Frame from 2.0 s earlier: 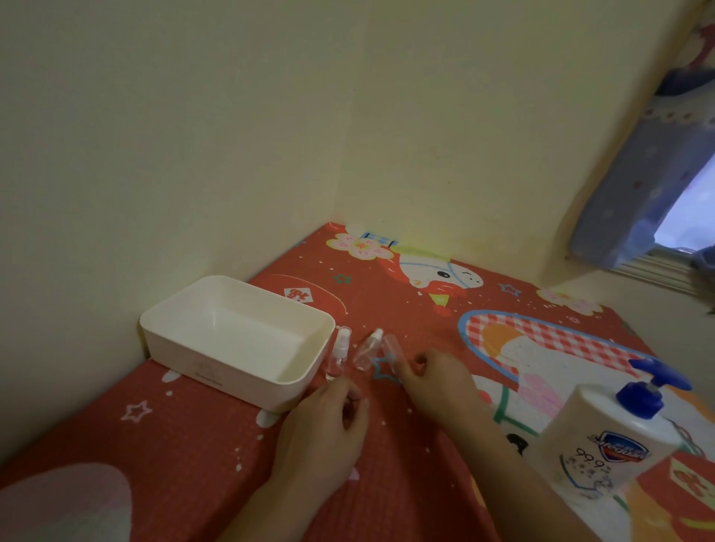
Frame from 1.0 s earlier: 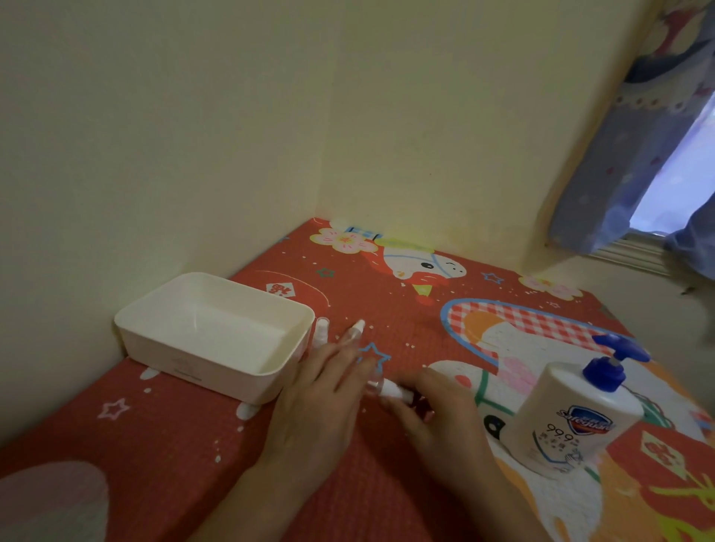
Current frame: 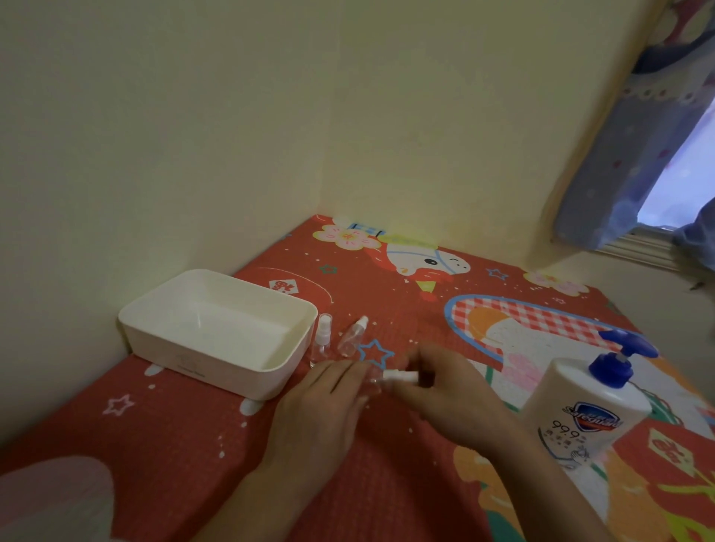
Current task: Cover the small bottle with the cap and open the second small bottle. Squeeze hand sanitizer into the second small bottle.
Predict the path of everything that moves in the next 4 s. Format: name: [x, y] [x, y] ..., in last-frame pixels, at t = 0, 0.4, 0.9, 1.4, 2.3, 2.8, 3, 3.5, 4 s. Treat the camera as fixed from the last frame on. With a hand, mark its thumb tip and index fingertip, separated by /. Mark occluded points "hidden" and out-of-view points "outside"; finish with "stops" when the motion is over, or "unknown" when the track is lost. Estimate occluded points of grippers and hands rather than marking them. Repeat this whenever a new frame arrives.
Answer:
small clear plastic bottle: [370, 381] [366, 379] [334, 367] [322, 361] [388, 359] [501, 377] [527, 369] [556, 360] [570, 349]
white spray cap with tube: [399, 378] [402, 375] [419, 361] [371, 380] stops
left hand: [367, 389]/[369, 365] [364, 387]/[365, 361] [349, 373]/[336, 343] [343, 365]/[323, 343] [408, 369]/[392, 329] [520, 386]/[515, 361] [545, 382]/[534, 349] [565, 367]/[564, 338] [577, 355]/[579, 323]
right hand: [388, 373]/[396, 378] [380, 367]/[397, 384] [411, 364]/[419, 359] [371, 375]/[377, 385] [441, 377]/[429, 370] [573, 410]/[561, 392] [635, 401]/[628, 383] [638, 327]/[611, 334] [631, 332]/[604, 334]

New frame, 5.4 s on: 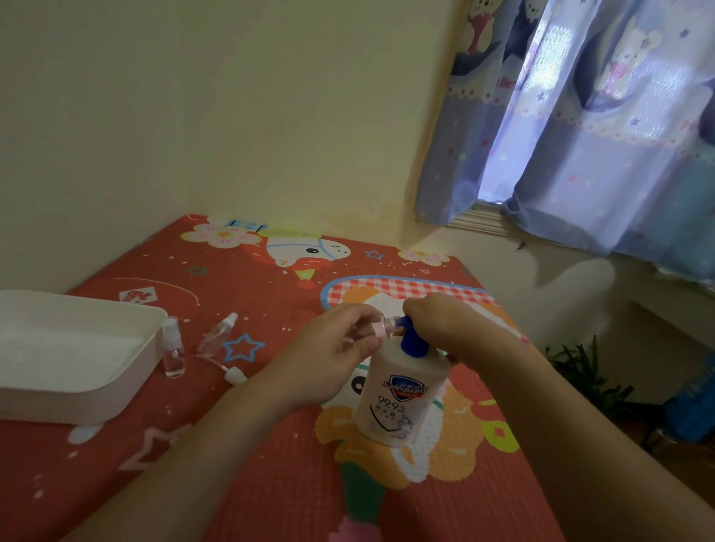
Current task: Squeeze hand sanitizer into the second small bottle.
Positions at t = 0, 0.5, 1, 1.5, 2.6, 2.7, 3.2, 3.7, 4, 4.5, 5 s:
left hand: [378, 334]/[382, 312] [381, 324]/[389, 294] [377, 336]/[377, 315] [380, 323]/[381, 300] [382, 322]/[382, 300] [381, 324]/[381, 304] [380, 333]/[374, 310] [383, 323]/[375, 300] [380, 334]/[376, 312] [384, 324]/[379, 303] [378, 336]/[375, 312]
right hand: [412, 318]/[409, 319] [410, 297]/[407, 329] [423, 311]/[417, 317] [399, 288]/[405, 327] [401, 294]/[408, 325] [406, 305]/[410, 324] [420, 316]/[415, 325] [405, 301]/[410, 326] [410, 323]/[411, 331] [405, 280]/[408, 328] [412, 320]/[416, 330]

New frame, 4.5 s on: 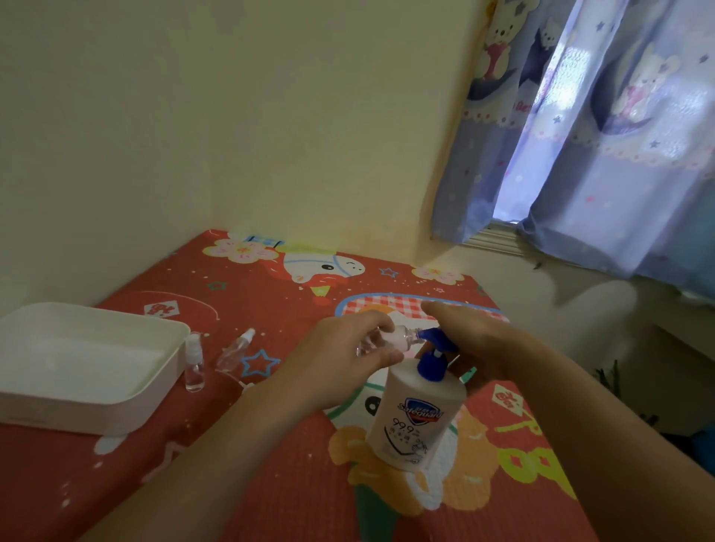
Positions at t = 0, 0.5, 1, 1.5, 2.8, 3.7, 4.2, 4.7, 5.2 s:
right hand: [422, 303]/[424, 351] [428, 343]/[432, 353] [420, 301]/[427, 350] [431, 345]/[428, 355] [440, 340]/[435, 349] [432, 356]/[428, 357] [421, 306]/[427, 353] [435, 346]/[430, 353] [422, 304]/[431, 350]

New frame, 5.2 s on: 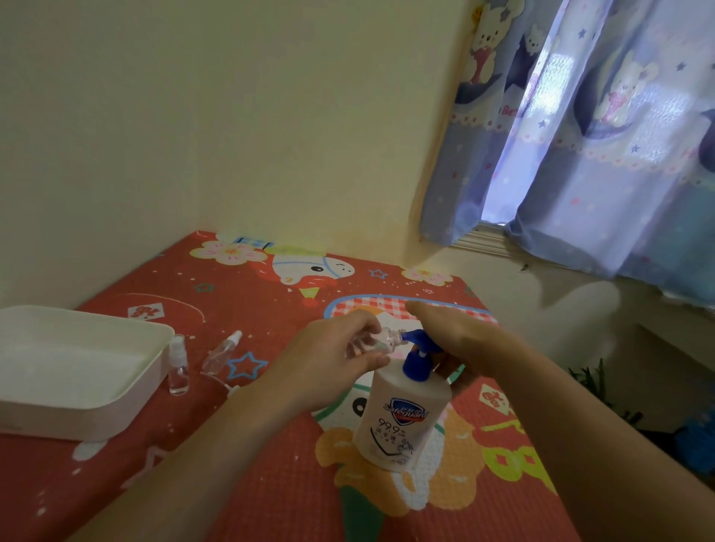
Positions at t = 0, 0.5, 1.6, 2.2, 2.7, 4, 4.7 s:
right hand: [407, 304]/[417, 350] [420, 348]/[417, 355] [417, 353]/[416, 355] [411, 316]/[418, 353] [420, 360]/[421, 360] [417, 335]/[415, 353] [418, 351]/[416, 352]

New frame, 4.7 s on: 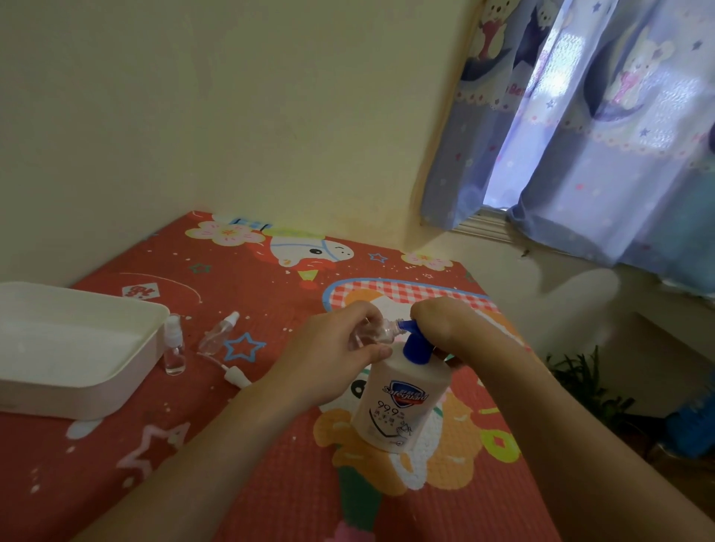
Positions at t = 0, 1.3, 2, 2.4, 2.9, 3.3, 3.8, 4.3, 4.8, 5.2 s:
right hand: [420, 335]/[417, 336] [419, 334]/[415, 338] [418, 324]/[415, 331] [418, 328]/[417, 332] [418, 317]/[418, 335] [419, 334]/[418, 338] [413, 299]/[416, 333] [418, 328]/[416, 330] [417, 297]/[418, 331] [420, 327]/[418, 336]

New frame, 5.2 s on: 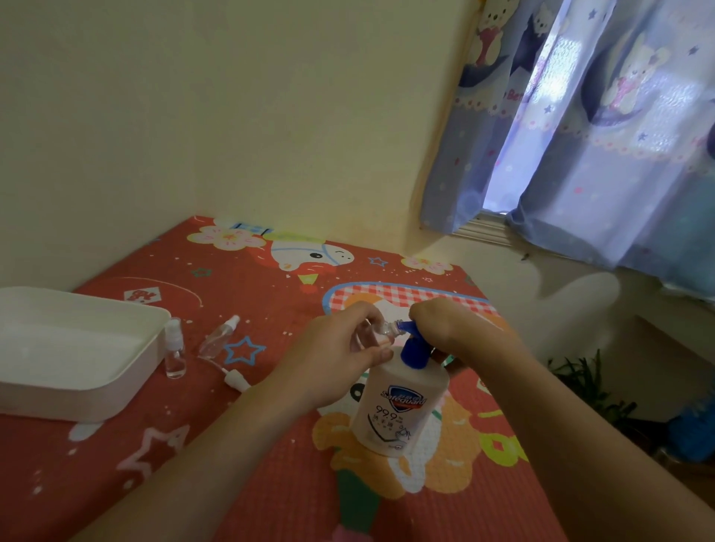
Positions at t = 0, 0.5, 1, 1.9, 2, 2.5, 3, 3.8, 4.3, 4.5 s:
small clear plastic bottle: [377, 333] [374, 339] [378, 335] [379, 340] [377, 336] [380, 335] [383, 336] [354, 328] [312, 331] [293, 333]
white sanitizer bottle with blue pump: [400, 397] [397, 400] [399, 398] [400, 398] [400, 398] [400, 397] [400, 398] [411, 384] [419, 371] [419, 372]
left hand: [392, 347]/[386, 328] [388, 352]/[384, 330] [392, 349]/[387, 329] [391, 351]/[388, 330] [392, 348]/[387, 326] [394, 347]/[388, 329] [398, 346]/[393, 326] [376, 330]/[372, 309] [335, 332]/[328, 316] [316, 332]/[308, 321]
right hand: [416, 331]/[414, 340] [413, 333]/[411, 342] [414, 335]/[411, 337] [420, 337]/[419, 337] [416, 326]/[415, 334] [439, 291]/[411, 312] [393, 395]/[403, 345] [406, 375]/[420, 338] [412, 362]/[430, 330] [415, 359]/[450, 321]

